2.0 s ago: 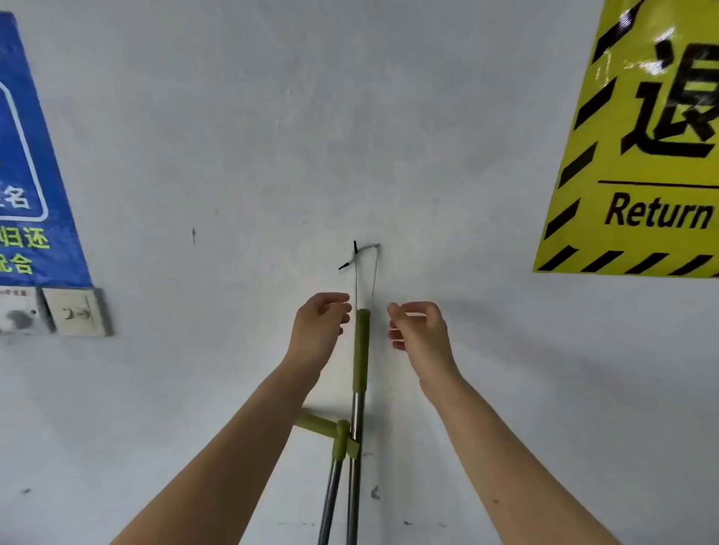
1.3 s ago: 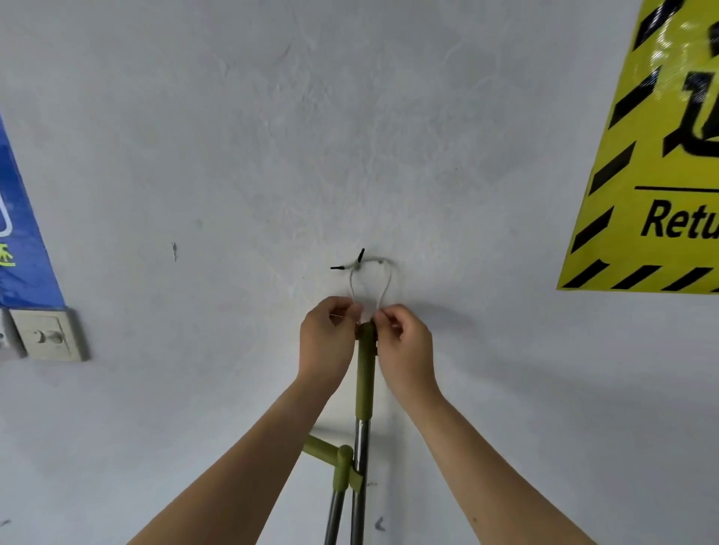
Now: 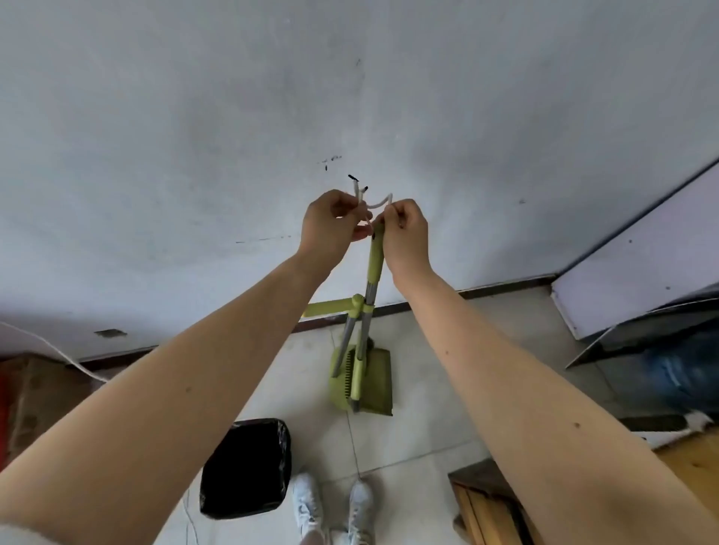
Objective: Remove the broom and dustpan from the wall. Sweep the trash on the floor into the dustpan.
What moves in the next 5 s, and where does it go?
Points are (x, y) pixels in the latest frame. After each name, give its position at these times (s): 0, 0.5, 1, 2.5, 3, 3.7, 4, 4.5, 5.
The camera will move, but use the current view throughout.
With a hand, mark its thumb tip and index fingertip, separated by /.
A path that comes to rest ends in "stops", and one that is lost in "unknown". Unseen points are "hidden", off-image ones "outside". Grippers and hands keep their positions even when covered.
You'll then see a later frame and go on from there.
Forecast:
green broom with metal handle: (364, 331) (363, 346) (365, 341) (438, 431) outside outside hidden hidden hidden
green long-handled dustpan: (357, 376) (362, 376) (367, 375) (346, 431) (396, 544) outside outside outside hidden
left hand: (359, 212)/(359, 209) (331, 252)/(336, 255) (342, 335)/(339, 323) (400, 398)/(375, 380) outside outside unknown
right hand: (392, 216)/(385, 219) (344, 268)/(356, 275) (342, 265)/(358, 282) (517, 374)/(514, 390) outside unknown

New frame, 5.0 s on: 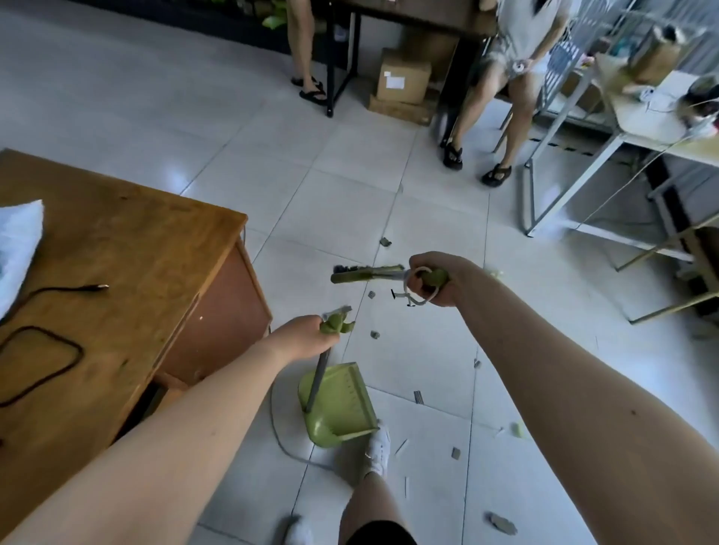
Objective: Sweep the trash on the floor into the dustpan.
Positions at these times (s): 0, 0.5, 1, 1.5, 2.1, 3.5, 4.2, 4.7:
green broom with metal handle: (380, 273) (420, 183) (397, 195) (392, 238) (372, 295) (504, 398) (487, 531) (528, 502)
green long-handled dustpan: (333, 399) (364, 273) (359, 237) (353, 253) (311, 312) (442, 447) outside outside
cardboard and paper trash scraps: (404, 365) (404, 365) (404, 365) (404, 365) (365, 317) (423, 399) stops
left hand: (338, 336)/(329, 345) (367, 236)/(353, 250) (361, 214)/(345, 227) (354, 218)/(343, 229) (316, 262)/(301, 277) (423, 372)/(401, 383) (401, 464)/(367, 478) (460, 474)/(431, 494)
right hand: (406, 270)/(409, 270) (418, 198)/(421, 198) (408, 208)/(407, 206) (412, 261)/(407, 263) (395, 326)/(393, 334) (570, 424)/(565, 432) (562, 525)/(564, 524) (600, 461)/(592, 461)

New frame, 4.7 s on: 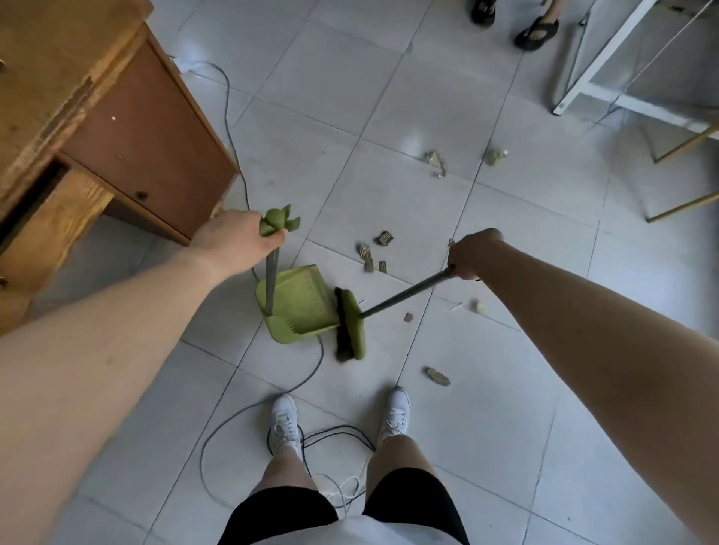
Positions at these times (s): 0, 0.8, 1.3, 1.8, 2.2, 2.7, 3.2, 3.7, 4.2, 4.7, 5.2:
green broom with metal handle: (393, 300) (478, 226) (574, 290) (594, 376) (507, 404) (461, 293) (466, 180) (511, 132) (549, 34) (583, 25) (539, 38)
green long-handled dustpan: (292, 301) (387, 304) (411, 298) (431, 328) (387, 353) (334, 275) (372, 188) (391, 143) (446, 79) (489, 23) (467, 21)
cardboard and paper trash scraps: (375, 254) (410, 227) (482, 267) (482, 267) (482, 267) (482, 267) (437, 148) (394, 217) stops
left hand: (286, 230)/(257, 245) (355, 200)/(325, 223) (432, 214)/(421, 186) (473, 258)/(472, 239) (409, 280)/(414, 259) (349, 217)/(350, 198) (369, 132)/(366, 120) (399, 48)/(392, 37) (443, 5)/outside outside outside
right hand: (472, 267)/(468, 271) (558, 197)/(556, 202) (644, 260)/(675, 257) (688, 368)/(709, 386) (557, 378)/(560, 386) (509, 250)/(506, 265) (518, 167)/(524, 171) (595, 108)/(614, 105) (590, 61)/(593, 58) (593, 48)/(598, 42) (546, 63)/(544, 58)

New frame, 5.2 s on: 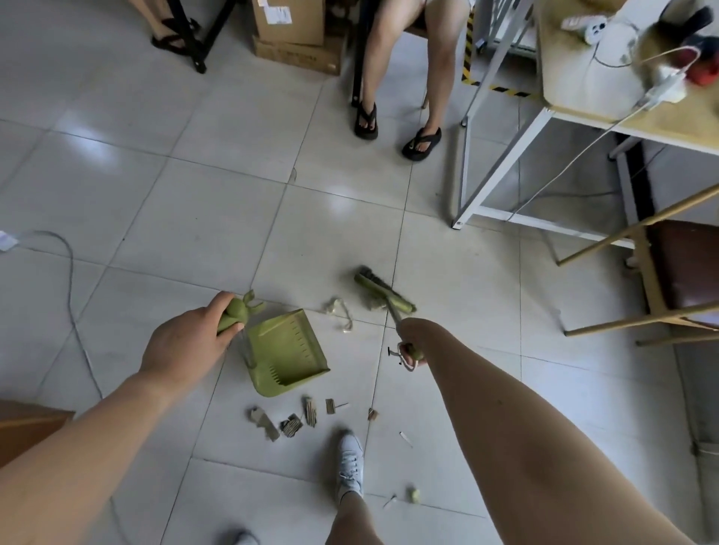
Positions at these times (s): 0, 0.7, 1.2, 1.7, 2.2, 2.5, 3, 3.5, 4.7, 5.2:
green broom with metal handle: (392, 309) (283, 474) (248, 486) (221, 470) (293, 543) outside outside outside outside outside
green long-handled dustpan: (281, 352) (126, 528) outside outside outside outside outside outside outside outside
cardboard and paper trash scraps: (299, 419) (299, 419) (299, 419) (299, 419) (267, 496) outside outside outside outside outside
left hand: (239, 321)/(228, 303) (70, 468)/(55, 444) outside outside outside outside outside outside outside outside
right hand: (408, 338)/(401, 346) (320, 518)/(318, 533) (285, 502)/(270, 537) (261, 514)/(259, 522) outside outside outside outside outside outside

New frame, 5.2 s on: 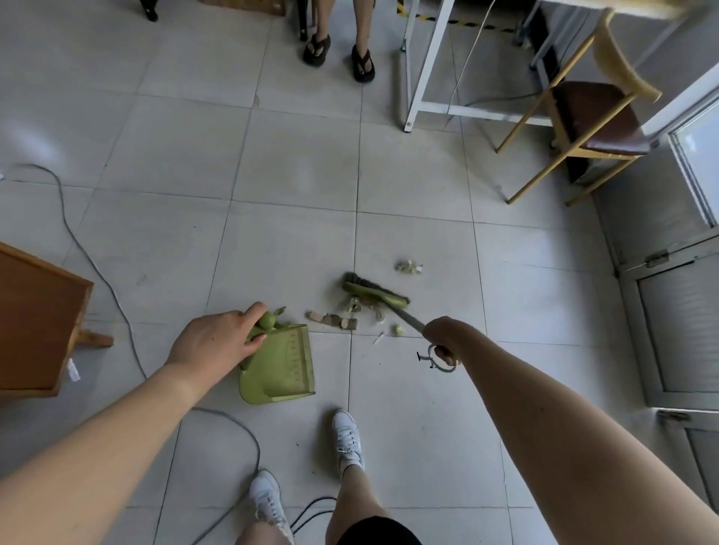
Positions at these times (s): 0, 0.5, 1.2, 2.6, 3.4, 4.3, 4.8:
green broom with metal handle: (399, 312) (399, 315) (453, 263) (413, 368) (333, 350) (353, 315) (381, 315)
green long-handled dustpan: (274, 363) (249, 399) (324, 357) (259, 426) (225, 421) (294, 393) (325, 402)
cardboard and paper trash scraps: (353, 314) (350, 316) (350, 316) (350, 316) (328, 325) (329, 326) (342, 345)
left hand: (265, 330)/(255, 314) (257, 351)/(250, 332) (309, 331)/(299, 311) (253, 370)/(237, 361) (212, 373)/(195, 365) (269, 362)/(253, 356) (283, 376)/(268, 378)
right hand: (438, 337)/(435, 345) (447, 348)/(443, 356) (485, 282)/(485, 289) (425, 395)/(413, 406) (351, 361)/(344, 362) (374, 335)/(361, 336) (416, 323)/(409, 327)

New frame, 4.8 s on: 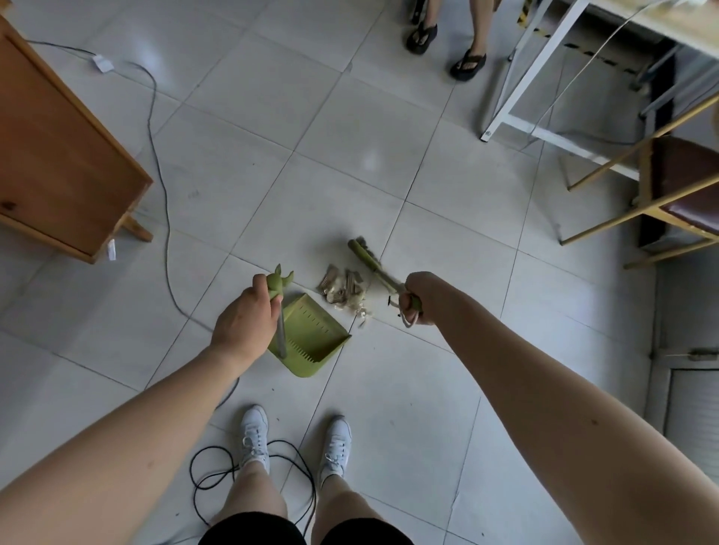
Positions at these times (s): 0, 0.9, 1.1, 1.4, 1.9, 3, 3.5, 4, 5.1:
green broom with metal handle: (385, 276) (376, 301) (388, 305) (379, 320) (361, 378) (300, 399) (355, 418) (412, 434) (397, 453)
green long-handled dustpan: (304, 334) (287, 371) (293, 371) (305, 367) (310, 382) (244, 425) (275, 463) (314, 503) (311, 499)
cardboard and paper trash scraps: (345, 291) (345, 291) (345, 291) (340, 310) (316, 355) (248, 410) (313, 521) stops
left hand: (277, 295)/(263, 292) (265, 346)/(252, 337) (270, 347)/(256, 338) (283, 347)/(270, 337) (285, 359)/(274, 354) (208, 424)/(204, 412) (245, 456)/(237, 443) (283, 489)/(274, 474) (269, 476)/(262, 460)
right hand: (415, 298)/(406, 295) (410, 322)/(411, 328) (419, 338)/(415, 342) (407, 358)/(401, 367) (396, 406)/(393, 412) (333, 418)/(329, 434) (412, 419)/(408, 431) (436, 457)/(438, 479) (461, 433)/(458, 453)

